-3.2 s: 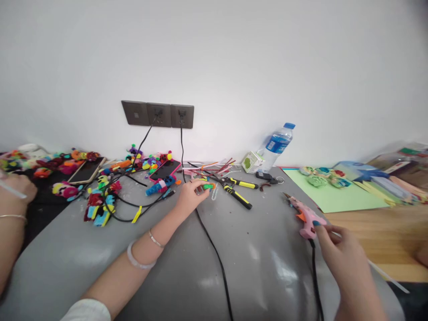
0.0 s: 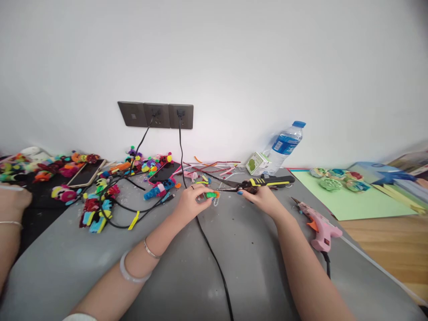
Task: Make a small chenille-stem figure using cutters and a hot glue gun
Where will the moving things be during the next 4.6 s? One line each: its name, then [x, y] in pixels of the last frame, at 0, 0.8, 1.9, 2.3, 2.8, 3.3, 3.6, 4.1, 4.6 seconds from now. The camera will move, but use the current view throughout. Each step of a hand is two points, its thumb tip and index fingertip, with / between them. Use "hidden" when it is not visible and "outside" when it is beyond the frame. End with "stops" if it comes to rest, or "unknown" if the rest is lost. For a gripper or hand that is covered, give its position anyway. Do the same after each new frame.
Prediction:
black and yellow cutting pliers: [257, 184] [256, 184] [256, 185] [256, 184] [255, 185] [252, 186] [247, 190] [241, 194] [238, 196]
small green and orange chenille figure: [212, 195] [212, 196] [212, 192] [211, 191] [211, 193] [207, 190] [204, 187] [201, 183] [201, 183]
left hand: [209, 197]/[214, 194] [210, 199]/[215, 195] [208, 195]/[216, 188] [207, 194]/[212, 189] [208, 196]/[207, 195] [205, 193]/[202, 194] [202, 189]/[199, 191] [198, 186]/[197, 186] [198, 185]/[197, 186]
right hand: [238, 190]/[243, 193] [235, 192]/[243, 195] [236, 191]/[244, 196] [235, 191]/[242, 195] [234, 191]/[240, 194] [231, 190]/[238, 191] [226, 189]/[237, 195] [223, 191]/[230, 196] [221, 192]/[227, 197]

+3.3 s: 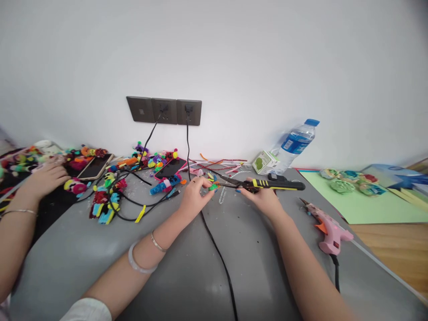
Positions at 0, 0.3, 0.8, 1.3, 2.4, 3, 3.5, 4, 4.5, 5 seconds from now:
black and yellow cutting pliers: [259, 185] [255, 189] [248, 192] [244, 194] [241, 197] stops
small green and orange chenille figure: [213, 187] [210, 184] [208, 180] stops
left hand: [211, 190]/[208, 190] [209, 186]/[205, 187] [204, 182]/[203, 183] stops
right hand: [237, 188]/[244, 189] [233, 187]/[243, 193] [229, 188]/[236, 193] [227, 189]/[233, 194] [228, 193]/[236, 196] stops

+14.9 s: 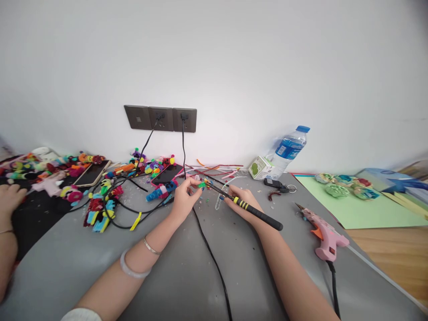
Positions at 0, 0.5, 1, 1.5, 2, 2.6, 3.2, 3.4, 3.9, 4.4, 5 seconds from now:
black and yellow cutting pliers: [241, 202] [243, 200] [244, 194] stops

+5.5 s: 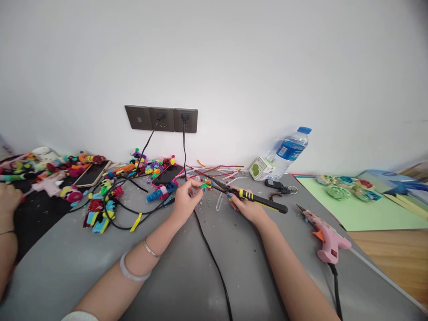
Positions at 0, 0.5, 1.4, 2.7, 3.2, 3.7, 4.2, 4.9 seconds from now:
black and yellow cutting pliers: [245, 194] [245, 195] [246, 195] [242, 195] [240, 196] [241, 198] [241, 200] [254, 193]
right hand: [226, 194]/[228, 200] [226, 194]/[229, 201] [226, 193]/[230, 202] [226, 194]/[224, 193] [225, 195]/[225, 196] [227, 195]/[227, 197] [225, 197]/[228, 201] [237, 185]/[237, 192]

